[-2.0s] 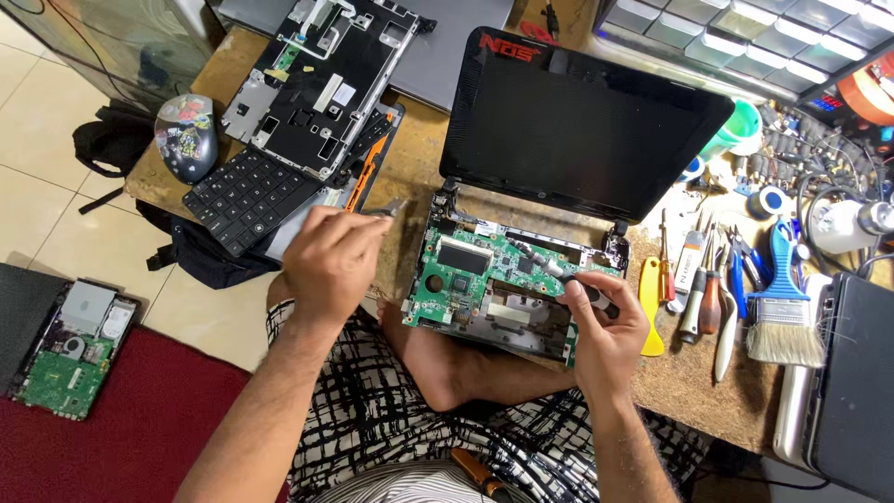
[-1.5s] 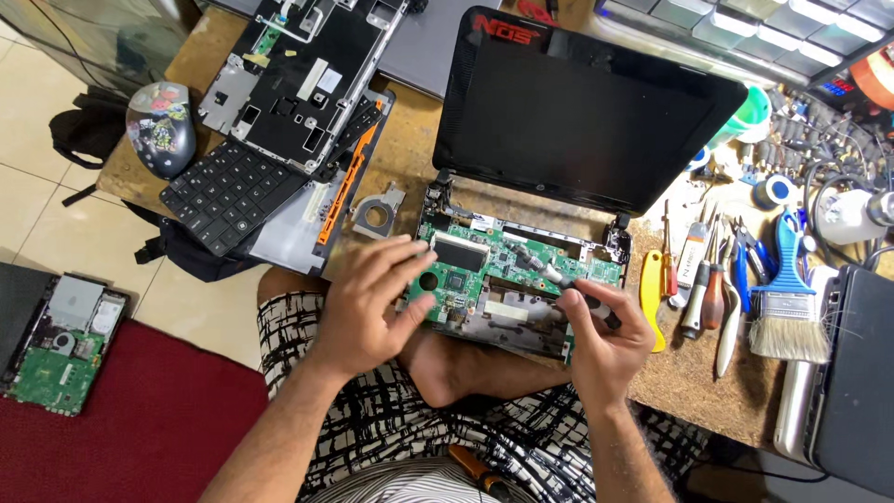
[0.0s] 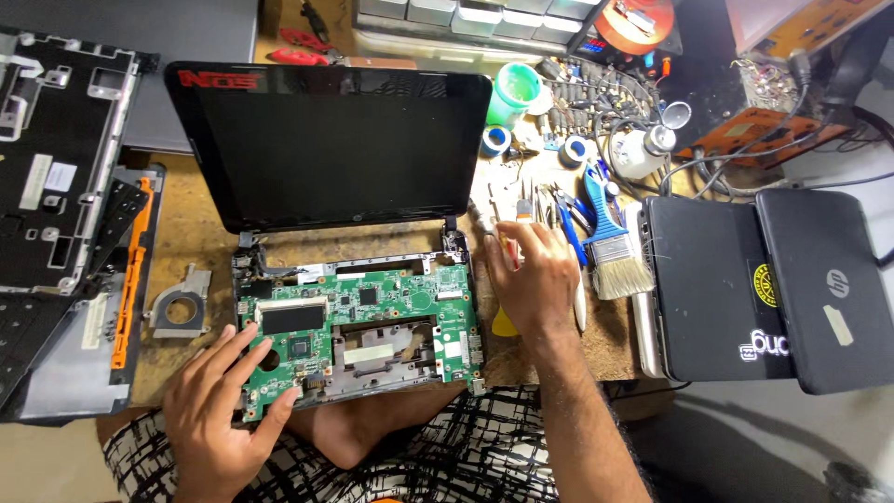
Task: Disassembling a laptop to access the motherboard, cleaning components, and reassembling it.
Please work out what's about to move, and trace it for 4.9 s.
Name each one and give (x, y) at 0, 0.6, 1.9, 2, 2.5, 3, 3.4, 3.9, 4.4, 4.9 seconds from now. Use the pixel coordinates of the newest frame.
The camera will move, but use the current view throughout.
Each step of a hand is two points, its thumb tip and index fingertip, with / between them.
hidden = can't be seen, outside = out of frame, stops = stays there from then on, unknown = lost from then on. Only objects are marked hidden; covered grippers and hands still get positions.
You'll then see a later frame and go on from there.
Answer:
silver and black precision screwdriver: (486, 235) (474, 263) stops
blue-handled paintbrush: (610, 239) (616, 225) (369, 289) (382, 279) (652, 236) (625, 237) (604, 233) stops
left hand: (290, 386)/(269, 341) (291, 382)/(266, 340) (301, 396)/(247, 326) (302, 396)/(247, 327) (299, 399)/(248, 334) (293, 392)/(249, 329) (295, 393)/(250, 328) (295, 394)/(248, 330) (269, 373)/(231, 328) (226, 316)/(170, 283)
right hand: (491, 239)/(499, 231) (596, 227)/(615, 191) (368, 295)/(359, 282) (364, 287)/(363, 273) (655, 225)/(666, 201) (595, 230)/(619, 211) (477, 303)/(477, 287) (547, 263)/(542, 292) (427, 333)/(432, 317) (429, 330)/(437, 311)

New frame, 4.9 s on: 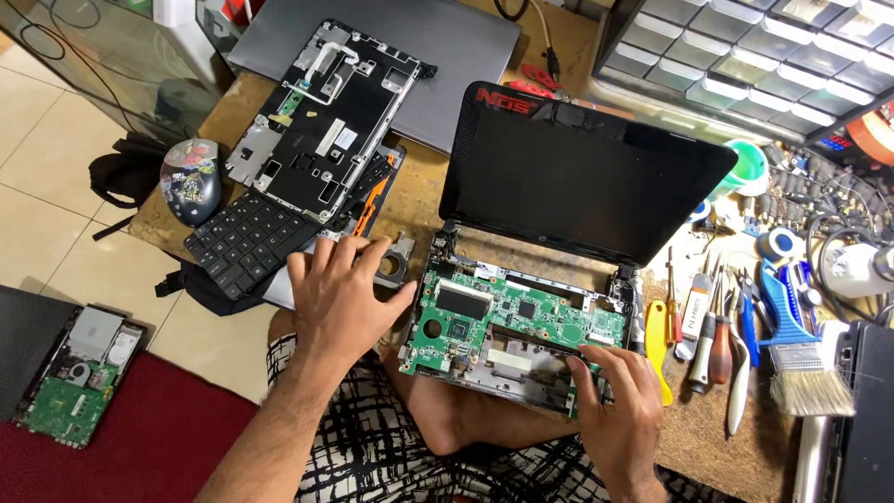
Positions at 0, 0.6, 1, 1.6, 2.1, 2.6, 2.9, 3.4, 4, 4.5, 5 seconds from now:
metal heatsink with copper pipe: (393, 263) (420, 312) (434, 333) (436, 335) (433, 332) (433, 332) (433, 332) (434, 330) (436, 331) (442, 331) (435, 333)
silver and black precision screwdriver: (640, 319) (640, 319) (640, 319) (640, 319) (640, 319) (640, 319) (640, 319) (640, 319) (640, 319) (640, 312) (600, 325)
left hand: (413, 283)/(386, 242) (400, 295)/(413, 282) (444, 338)/(439, 301) (440, 357)/(445, 314) (439, 364)/(442, 311) (437, 355)/(442, 311) (436, 355)/(442, 310) (439, 355)/(442, 303) (441, 351)/(445, 310) stops
right hand: (571, 364)/(584, 350) (573, 362)/(583, 352) (574, 363)/(582, 353) (571, 360)/(580, 353) (570, 357)/(578, 352) (570, 358)/(578, 352) (569, 358)/(577, 352) (570, 357)/(578, 352) (648, 322)/(654, 311) (633, 275)/(642, 285) (719, 291)/(707, 289)

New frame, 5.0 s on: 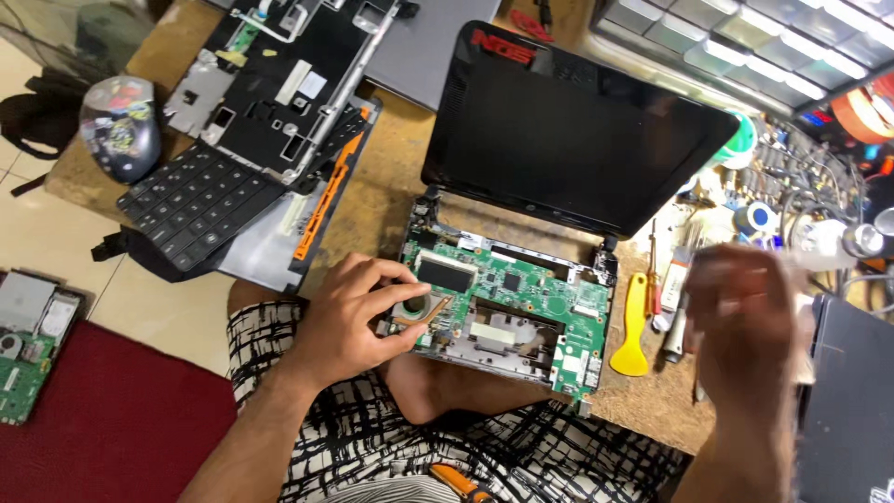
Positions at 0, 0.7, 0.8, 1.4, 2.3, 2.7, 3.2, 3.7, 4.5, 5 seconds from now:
silver and black precision screwdriver: (590, 299) (509, 331) (505, 329) (465, 321) (458, 318) (458, 319) (459, 324) (456, 323) (442, 296) hidden
right hand: (713, 267)/(700, 264) (510, 340)/(511, 324) (506, 341)/(509, 325) (485, 331)/(477, 325) (487, 329)/(447, 296) (472, 329)/(459, 308) (480, 317)/(466, 311) (456, 334)/(469, 318) (468, 300)/(450, 297) (436, 285)/(437, 296)

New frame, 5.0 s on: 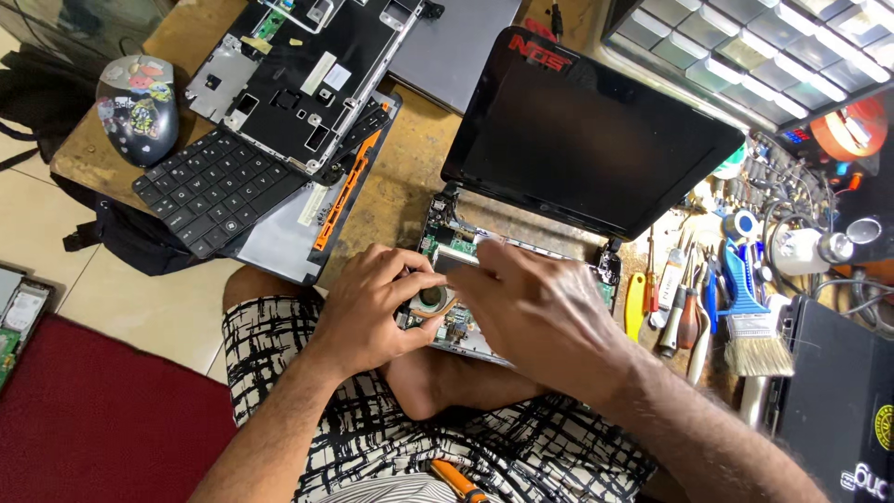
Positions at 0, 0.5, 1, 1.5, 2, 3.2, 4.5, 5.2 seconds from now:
metal heatsink with copper pipe: (433, 299) (431, 299) (435, 300) (434, 300) (431, 304) (441, 303) (445, 300) (453, 315)
green laptop motherboard: (460, 320) (460, 320) (460, 320) (460, 320) (460, 320) (460, 320) (460, 320) (546, 295)
left hand: (441, 315)/(443, 278) (442, 316)/(446, 275) (443, 317)/(449, 275) (442, 314)/(446, 274) (442, 315)/(431, 284) (440, 319)/(445, 285) (452, 357)/(450, 268) (451, 368)/(406, 228)
right hand: (467, 275)/(467, 285) (451, 286)/(467, 276) (474, 285)/(435, 254) (462, 275)/(464, 269) (471, 273)/(471, 273) (538, 308)/(544, 286) (568, 344)/(583, 302) (562, 323)/(580, 261)

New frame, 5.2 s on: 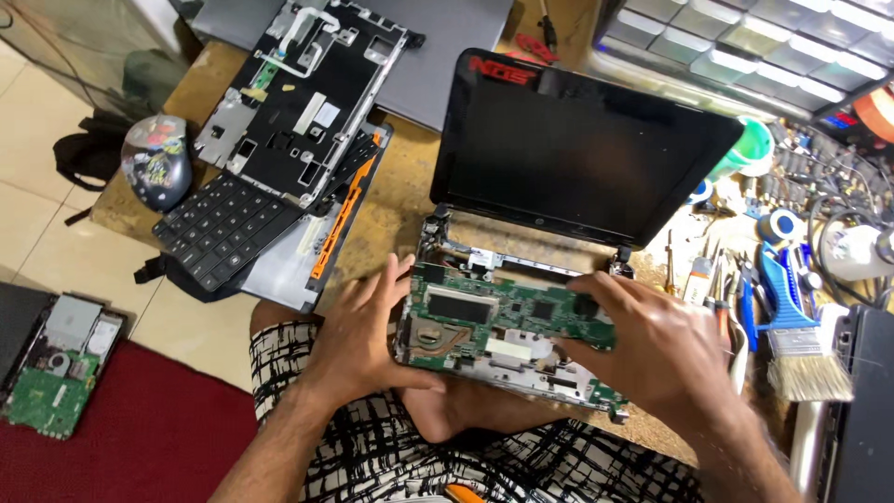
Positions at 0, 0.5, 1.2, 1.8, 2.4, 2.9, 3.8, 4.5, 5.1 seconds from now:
green laptop motherboard: (513, 316) (512, 326) (530, 358) (519, 374) (518, 379) (520, 374) (512, 342) (497, 342) (492, 341)
left hand: (442, 390)/(388, 251) (435, 408)/(405, 261) (407, 342)/(405, 255) (418, 318)/(438, 256) (418, 318)/(433, 257) (414, 323)/(426, 242) (402, 304)/(414, 256) (403, 303)/(420, 258) (434, 319)/(449, 279)
right hand: (555, 342)/(575, 275) (588, 350)/(596, 308) (589, 417)/(567, 378) (548, 427)/(543, 354) (546, 423)/(542, 358) (546, 416)/(545, 351) (537, 387)/(533, 319) (557, 395)/(508, 319) (561, 386)/(603, 328)

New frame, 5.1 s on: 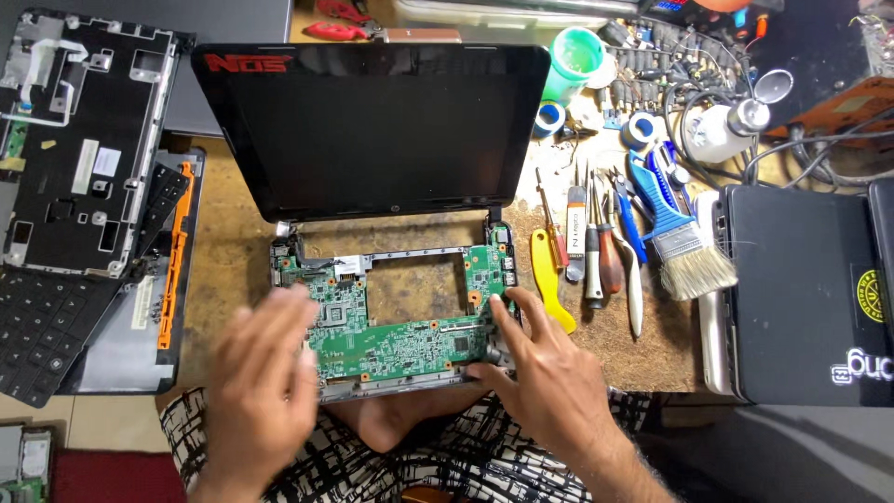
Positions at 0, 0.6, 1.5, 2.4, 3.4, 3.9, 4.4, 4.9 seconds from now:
silver and black precision screwdriver: hidden (557, 337) (491, 299) (498, 291) (359, 354) (332, 368) (311, 401) (279, 418)
left hand: (312, 350)/(309, 303) (360, 354)/(363, 305) (145, 323)/(138, 318) (225, 358)/(238, 374) (291, 367)/(301, 358) (254, 373)/(285, 328) (275, 367)/(281, 330) (271, 370)/(287, 332)
right hand: (471, 366)/(499, 293) (604, 286)/(563, 239) (487, 294)/(491, 292) (496, 299)/(526, 288) (363, 365)/(387, 344) (334, 385)/(338, 355) (317, 417)/(308, 400) (275, 426)/(290, 419)

